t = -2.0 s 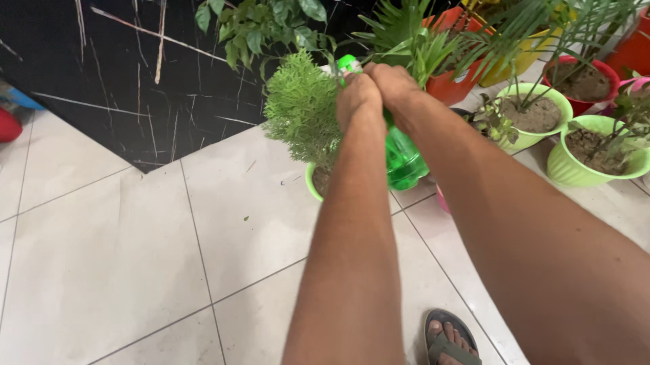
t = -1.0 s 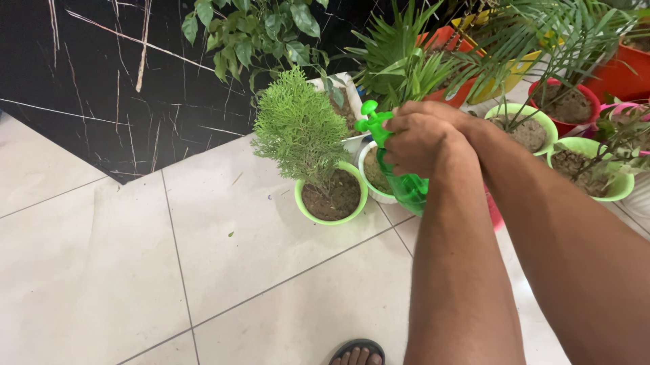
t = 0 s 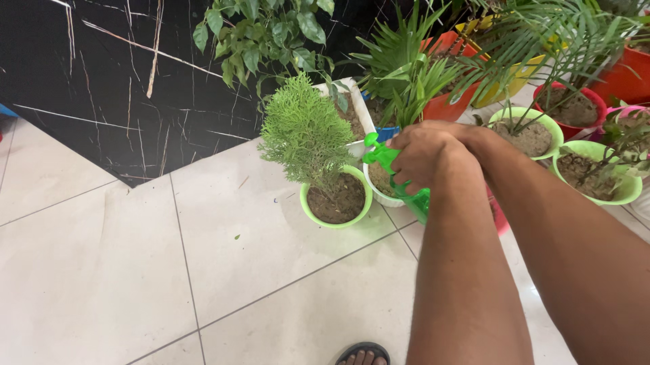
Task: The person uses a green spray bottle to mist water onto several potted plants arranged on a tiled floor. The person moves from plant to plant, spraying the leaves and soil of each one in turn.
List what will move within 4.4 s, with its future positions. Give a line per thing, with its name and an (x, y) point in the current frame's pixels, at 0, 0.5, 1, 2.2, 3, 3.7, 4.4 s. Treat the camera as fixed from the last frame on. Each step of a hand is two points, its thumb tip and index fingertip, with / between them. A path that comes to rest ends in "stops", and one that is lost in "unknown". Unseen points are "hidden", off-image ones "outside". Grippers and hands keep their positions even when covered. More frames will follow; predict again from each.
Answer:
green spray bottle: (406, 189) (398, 156) (419, 142) (488, 162) (474, 156) stops
left hand: (369, 172)/(370, 176) (405, 85)/(410, 111) (461, 72)/(453, 107) (483, 83)/(470, 111) (465, 83)/(457, 116) (469, 86)/(453, 113) (475, 87)/(456, 113)
right hand: (398, 143)/(396, 161) (408, 107)/(397, 115) (466, 73)/(456, 86) (500, 85)/(496, 102) (483, 83)/(479, 100) (484, 90)/(472, 102) (485, 87)/(482, 105)

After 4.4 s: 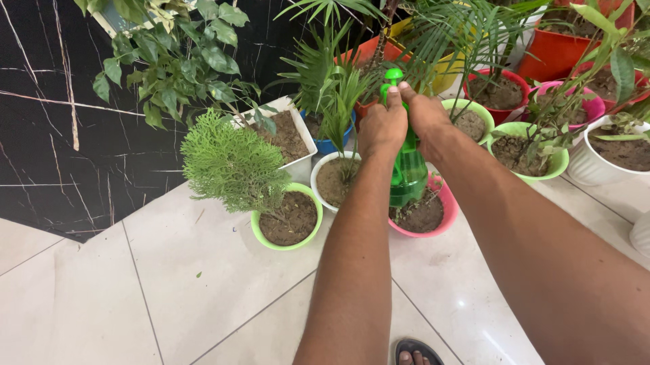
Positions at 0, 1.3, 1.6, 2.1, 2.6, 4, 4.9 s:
green spray bottle: (408, 152) (398, 152) (398, 152) (395, 154) (399, 151) (454, 155) (491, 172)
left hand: (393, 87)/(386, 112) (385, 93)/(374, 114) (390, 99)/(382, 117) (391, 95)/(373, 115) (386, 91)/(379, 118) (435, 93)/(426, 111) (498, 96)/(478, 120)
right hand: (404, 86)/(410, 101) (395, 94)/(383, 106) (395, 95)/(386, 105) (406, 81)/(385, 109) (400, 83)/(386, 106) (481, 82)/(463, 100) (511, 102)/(504, 116)

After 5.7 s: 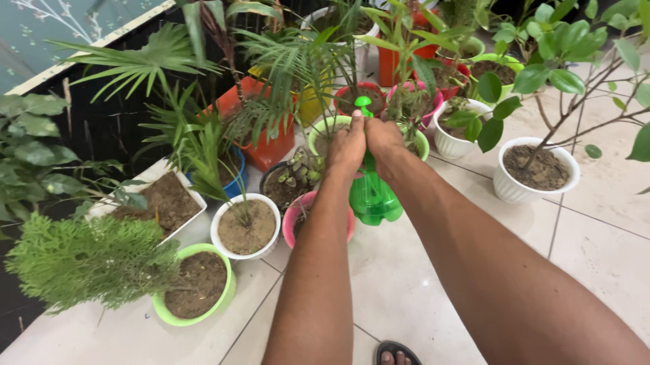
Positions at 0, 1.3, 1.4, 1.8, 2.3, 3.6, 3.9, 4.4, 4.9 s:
green spray bottle: (371, 177) (384, 182) (385, 184) (400, 189) (415, 193) (443, 205) (476, 212) (477, 213) (443, 195)
left hand: (357, 110)/(359, 137) (372, 117)/(372, 145) (374, 119)/(373, 146) (388, 122)/(384, 149) (397, 122)/(394, 150) (454, 132)/(445, 152) (487, 142)/(477, 166) (492, 146)/(482, 169) (443, 137)/(438, 158)
right hand: (366, 117)/(372, 128) (380, 124)/(379, 133) (381, 125)/(375, 135) (393, 131)/(384, 144) (402, 132)/(395, 149) (468, 135)/(459, 147) (507, 150)/(496, 160) (505, 153)/(497, 164) (454, 143)/(450, 153)

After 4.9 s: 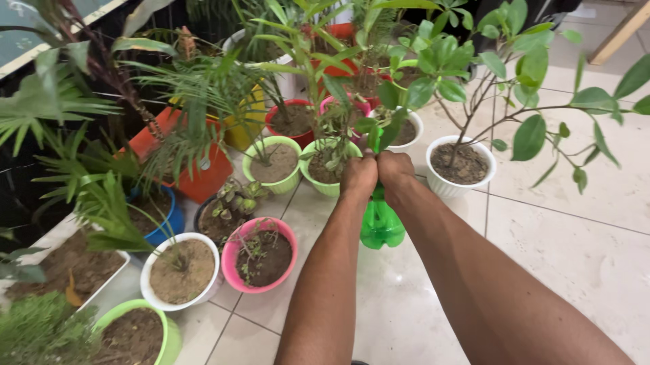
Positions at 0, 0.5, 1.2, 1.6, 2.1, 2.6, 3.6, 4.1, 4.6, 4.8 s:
green spray bottle: (379, 203) (318, 213) (273, 227) (251, 243) (228, 254) (229, 256) (201, 262) (217, 257) stops
left hand: (368, 148)/(369, 168) (294, 158)/(299, 176) (224, 159)/(237, 180) (192, 177)/(202, 197) (167, 193)/(180, 209) (168, 201)/(177, 216) (141, 220)/(154, 232) (163, 209)/(182, 222) stops
right hand: (378, 153)/(378, 162) (305, 159)/(314, 168) (240, 160)/(259, 172) (204, 176)/(229, 189) (179, 191)/(201, 198) (177, 195)/(199, 199) (146, 213)/(163, 226) (173, 207)/(176, 217) (171, 205)/(177, 219) (176, 210)/(177, 221)

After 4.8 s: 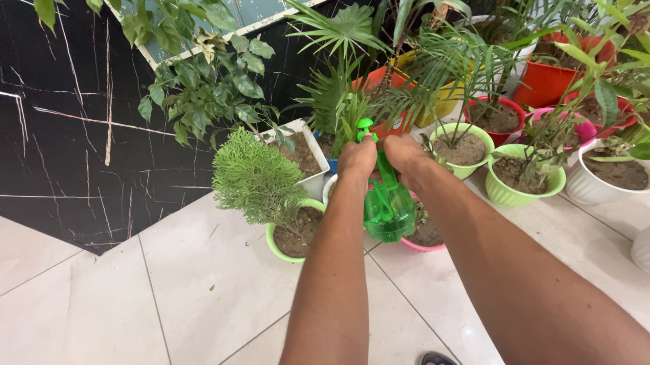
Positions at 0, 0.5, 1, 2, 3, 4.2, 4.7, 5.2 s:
green spray bottle: (385, 193) (388, 194) (409, 196) (417, 196) (416, 195) (373, 202) (353, 205) (355, 202)
left hand: (369, 133)/(368, 150) (372, 133)/(372, 152) (383, 145)/(375, 152) (369, 170)/(365, 156) (369, 171)/(369, 156) (343, 161)/(330, 150) (333, 170)/(311, 139) (330, 162)/(317, 138)
right hand: (378, 140)/(371, 150) (380, 133)/(377, 145) (389, 139)/(400, 157) (381, 156)/(401, 169) (381, 157)/(401, 164) (347, 148)/(350, 166) (329, 146)/(329, 162) (334, 147)/(335, 164)

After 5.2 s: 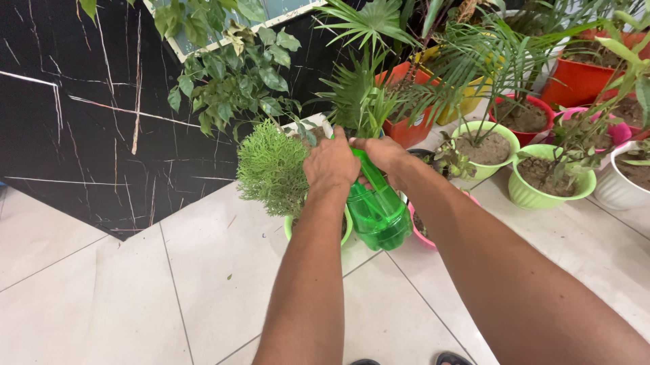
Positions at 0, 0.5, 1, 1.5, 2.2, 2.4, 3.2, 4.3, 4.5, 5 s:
green spray bottle: (373, 198) (374, 196) (382, 195) (385, 200) (382, 204) (387, 204) (391, 208) (394, 209) (383, 178) (419, 134)
left hand: (350, 157)/(337, 133) (352, 161)/(350, 143) (354, 163)/(351, 151) (347, 156)/(347, 145) (352, 162)/(354, 145) (347, 162)/(347, 155) (351, 165)/(346, 159) (367, 151)/(365, 161) (372, 144)/(373, 155) (414, 106)/(412, 118)
right hand: (354, 142)/(354, 160) (356, 144)/(358, 160) (359, 149)/(360, 165) (358, 151)/(362, 167) (355, 146)/(358, 165) (358, 160)/(363, 180) (359, 165)/(365, 182) (368, 141)/(374, 168) (381, 118)/(376, 137) (436, 83)/(421, 116)

